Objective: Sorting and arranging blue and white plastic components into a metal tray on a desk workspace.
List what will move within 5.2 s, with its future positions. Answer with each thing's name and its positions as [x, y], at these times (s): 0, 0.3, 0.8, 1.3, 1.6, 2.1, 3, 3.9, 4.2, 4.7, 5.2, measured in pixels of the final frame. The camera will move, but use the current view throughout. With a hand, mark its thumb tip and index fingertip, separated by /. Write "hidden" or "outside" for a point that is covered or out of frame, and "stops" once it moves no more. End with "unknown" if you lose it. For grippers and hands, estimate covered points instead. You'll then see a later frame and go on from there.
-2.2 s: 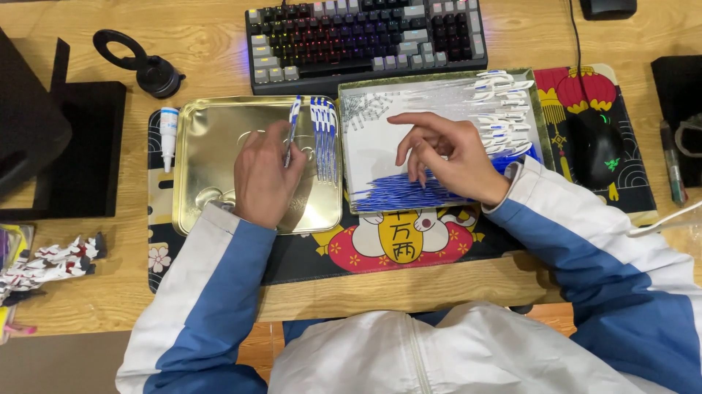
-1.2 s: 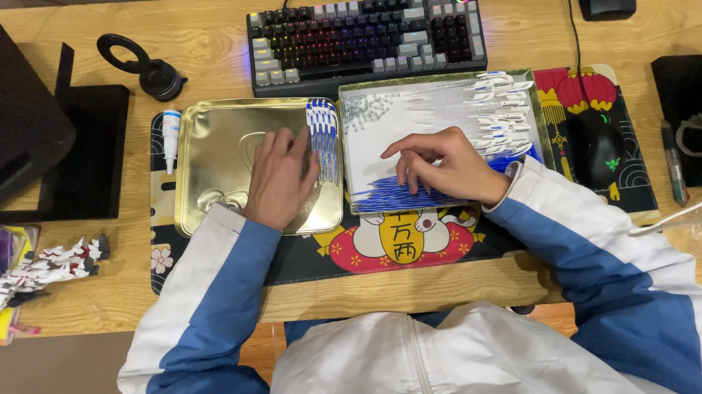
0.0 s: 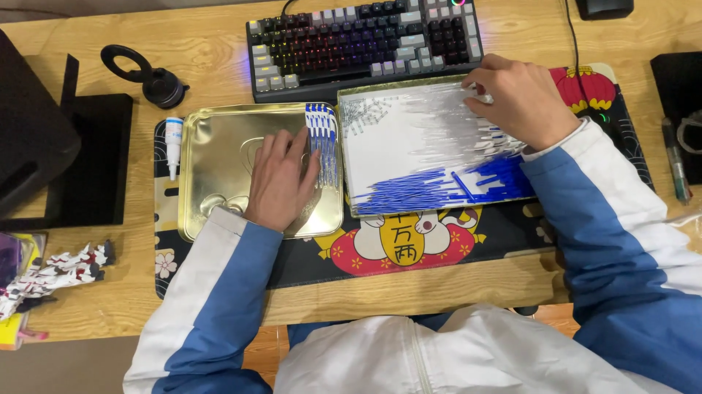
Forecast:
clear pen barrel with white clip: hidden [461, 94] [460, 94] [374, 142] [363, 150] [359, 137] [358, 134] [355, 134] [355, 134] [366, 140] [363, 136]
left hand: [317, 154]/[308, 127] [316, 154]/[308, 127] [314, 153]/[311, 128] [337, 165]/[337, 130] [334, 164]/[337, 136] [323, 159]/[330, 146] [326, 157]/[330, 144] [326, 157]/[329, 146] [326, 157]/[329, 145] [332, 161]/[338, 149] [327, 161]/[334, 148]
right hand: [465, 97]/[469, 83] [466, 93]/[474, 84] [465, 83]/[467, 78] [396, 142]/[390, 143] [385, 148]/[376, 150] [391, 132]/[382, 119] [391, 148]/[383, 136] [391, 147]/[390, 146] [395, 135]/[387, 131] [400, 111]/[397, 104] [408, 110]/[404, 104]

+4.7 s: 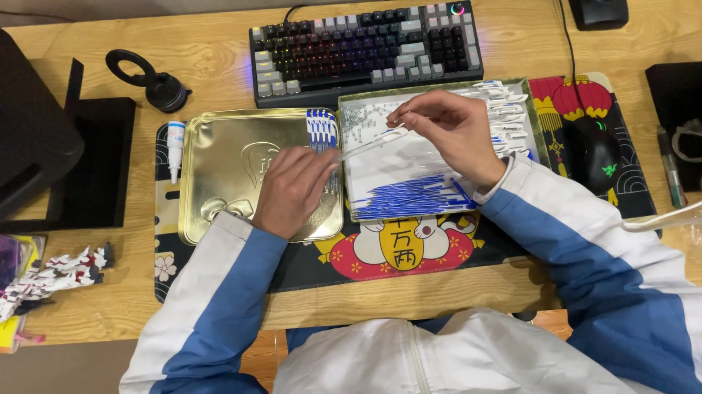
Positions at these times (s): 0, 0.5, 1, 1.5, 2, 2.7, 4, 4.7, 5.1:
blue ink refill: hidden hidden hidden hidden [404, 193] [481, 108] [360, 153] [362, 155] [363, 159]
right hand: [401, 117]/[398, 110] [409, 116]/[405, 111] [385, 166]/[380, 136] [393, 211]/[397, 204] [393, 204]/[397, 199] [478, 112]/[460, 109] [428, 154]/[408, 134] [476, 197]/[487, 196] [490, 193]/[492, 197]

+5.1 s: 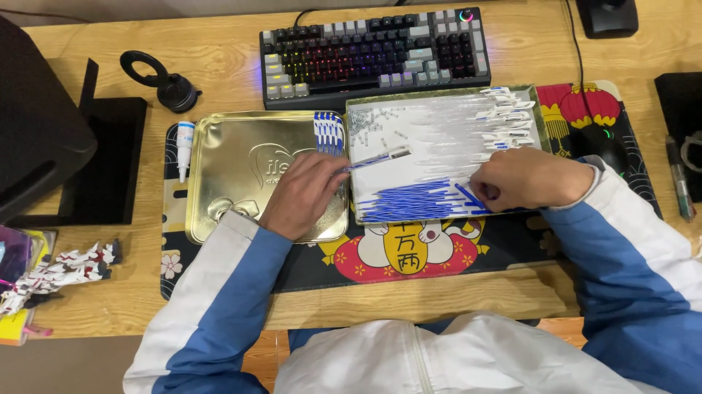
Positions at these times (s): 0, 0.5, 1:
right hand: [495, 199]/[496, 203] [500, 200]/[508, 194] [494, 198]/[501, 186]

